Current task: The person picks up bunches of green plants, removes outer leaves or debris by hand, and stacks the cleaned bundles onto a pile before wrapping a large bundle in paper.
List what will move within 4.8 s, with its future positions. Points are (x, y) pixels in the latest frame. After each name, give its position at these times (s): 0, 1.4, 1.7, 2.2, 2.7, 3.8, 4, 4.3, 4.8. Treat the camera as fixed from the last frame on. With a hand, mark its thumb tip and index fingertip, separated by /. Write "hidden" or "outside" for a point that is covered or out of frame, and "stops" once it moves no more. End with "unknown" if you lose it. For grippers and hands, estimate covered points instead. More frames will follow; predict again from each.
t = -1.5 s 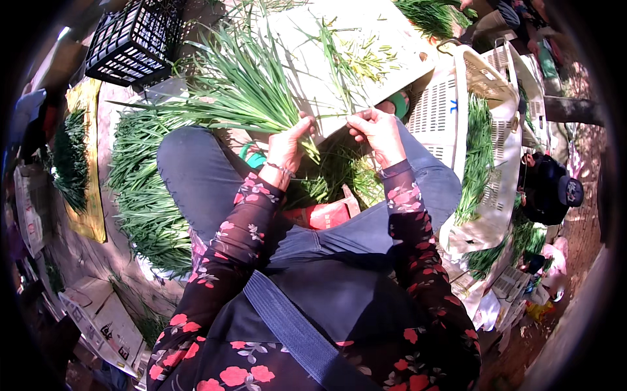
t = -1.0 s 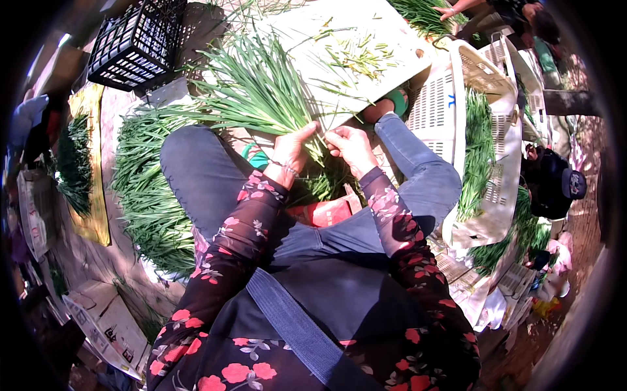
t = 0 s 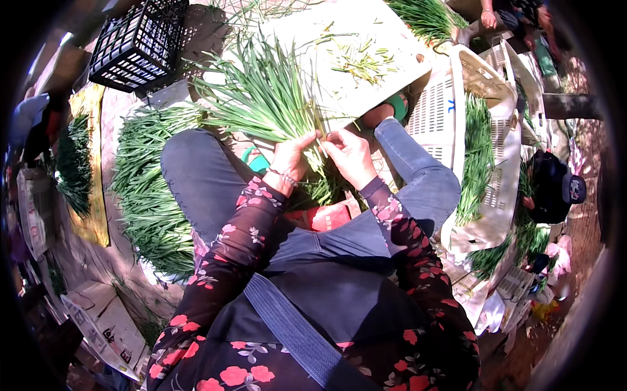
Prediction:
bunch of green garlic chives: (271, 100) (394, 90) (280, 59) (415, 89) (305, 47) (313, 91) (283, 86) (312, 95) (308, 96)
left hand: (310, 131)/(311, 126) (314, 146)/(313, 143) (313, 158)/(314, 157) (319, 149)/(321, 149) (349, 108)/(346, 95) (327, 122)/(341, 117) (316, 111)/(328, 112) (308, 112)/(332, 108) (327, 145)/(331, 127)
right hand: (323, 148)/(324, 144) (373, 104)/(373, 106) (300, 92)/(302, 94) (403, 104)/(399, 108) (325, 130)/(321, 113) (314, 142)/(303, 133) (311, 169)/(301, 157) (311, 180)/(308, 170) (328, 176)/(329, 166)

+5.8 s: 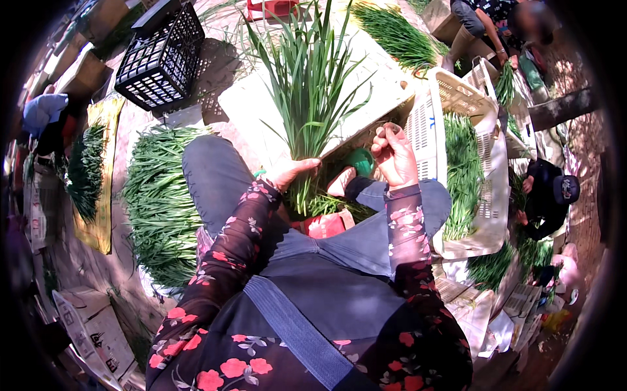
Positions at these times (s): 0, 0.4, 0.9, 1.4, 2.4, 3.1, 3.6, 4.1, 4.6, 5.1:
bunch of green garlic chives: (308, 112) (312, 110) (321, 114) (319, 116) (318, 112) (320, 116) (299, 105) (302, 120) (290, 114) (297, 127)
left hand: (317, 161)/(315, 155) (320, 165)/(319, 155) (320, 172)/(321, 163) (316, 175)/(320, 166) (319, 170)/(318, 163) (324, 170)/(322, 163) (321, 138)/(320, 132) (305, 137)/(331, 136) (313, 141)/(315, 135) (311, 145)/(321, 134)
right hand: (381, 132)/(378, 129) (377, 124)/(380, 127) (385, 53)/(374, 42) (430, 43)/(424, 38) (427, 82)/(427, 83) (374, 93)/(374, 88) (314, 180)/(319, 170) (319, 181)/(313, 185) (351, 163)/(354, 168) (319, 169)/(322, 156)

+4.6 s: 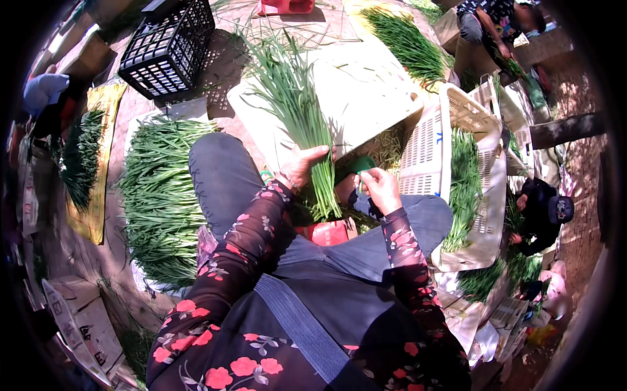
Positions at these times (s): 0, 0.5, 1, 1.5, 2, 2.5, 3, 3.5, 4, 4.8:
bunch of green garlic chives: (306, 119) (312, 133) (304, 130) (313, 133) (320, 120) (323, 119) (327, 122) (327, 121) (330, 122) (333, 123)
left hand: (327, 149)/(328, 143) (325, 153)/(334, 142) (320, 150)/(324, 136) (313, 144)/(319, 149) (326, 157)/(337, 140) (321, 166)/(338, 158) (321, 166)/(343, 157) (330, 168)/(342, 158) (337, 163)/(337, 166) (340, 167)/(338, 166)
right hand: (361, 174)/(363, 179) (330, 178)/(334, 165) (359, 171)/(371, 163) (322, 182)/(319, 183) (336, 191)/(334, 183) (339, 141)/(338, 140) (351, 113)/(349, 112) (340, 114)/(344, 110) (359, 123)/(357, 124) (373, 123)/(368, 114)

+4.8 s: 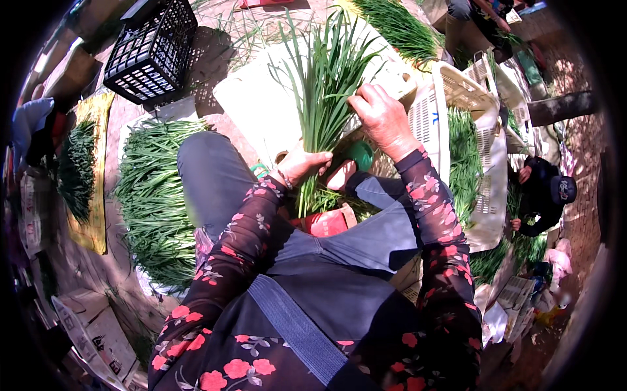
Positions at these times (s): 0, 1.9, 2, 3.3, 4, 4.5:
bunch of green garlic chives: (321, 109) (326, 106) (325, 105) (336, 108) (347, 103) (353, 112)
left hand: (332, 155)/(330, 154) (332, 155)/(328, 149) (330, 155)/(327, 149) (334, 159)/(334, 148) (325, 145)/(325, 134) (327, 152)/(327, 140)
right hand: (363, 107)/(356, 98) (387, 90)/(387, 85) (392, 95)/(392, 88) (377, 65)/(380, 64) (391, 178)/(388, 170) (446, 59)/(443, 35)

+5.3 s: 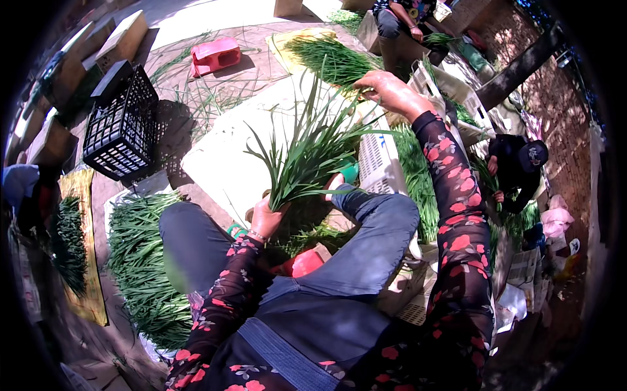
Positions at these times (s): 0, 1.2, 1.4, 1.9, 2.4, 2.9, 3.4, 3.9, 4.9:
bunch of green garlic chives: (301, 161) (300, 162) (297, 162) (301, 165) (304, 164) (292, 157) (289, 160) (292, 163) (286, 159)
right hand: (368, 94)/(357, 85) (386, 81)/(380, 81) (368, 98)/(369, 103) (371, 103)/(373, 110) (340, 72)/(328, 57) (393, 94)/(383, 98) (355, 143)/(352, 139) (390, 127)/(386, 126) (357, 143)/(361, 139)

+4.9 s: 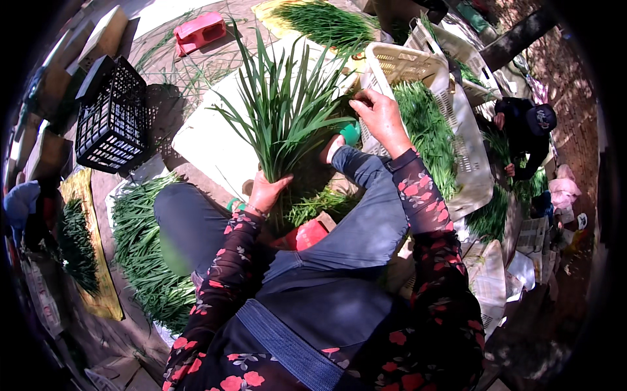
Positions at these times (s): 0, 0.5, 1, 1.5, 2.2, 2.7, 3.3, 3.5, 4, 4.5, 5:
bunch of green garlic chives: (279, 125) (286, 126) (282, 127) (284, 128) (277, 127) (283, 125) (283, 127) (284, 125) (277, 124) (250, 135) (253, 143)
left hand: (289, 178)/(287, 174) (292, 177)/(289, 176) (291, 177)/(289, 173) (291, 179)/(289, 175) (289, 177)/(287, 173) (291, 178)/(290, 174) (291, 178)/(289, 173) (294, 178)/(291, 173) (293, 176)/(289, 172) (275, 158)/(272, 155) (281, 165)/(286, 158)
right hand: (354, 102)/(358, 98) (336, 102)/(332, 87) (350, 83)/(346, 92) (356, 81)/(362, 85) (355, 85)/(353, 90) (386, 52)/(385, 57) (357, 63)/(354, 57) (358, 41)/(361, 39) (368, 88)/(371, 84) (276, 200)/(279, 195) (280, 211)/(284, 210)

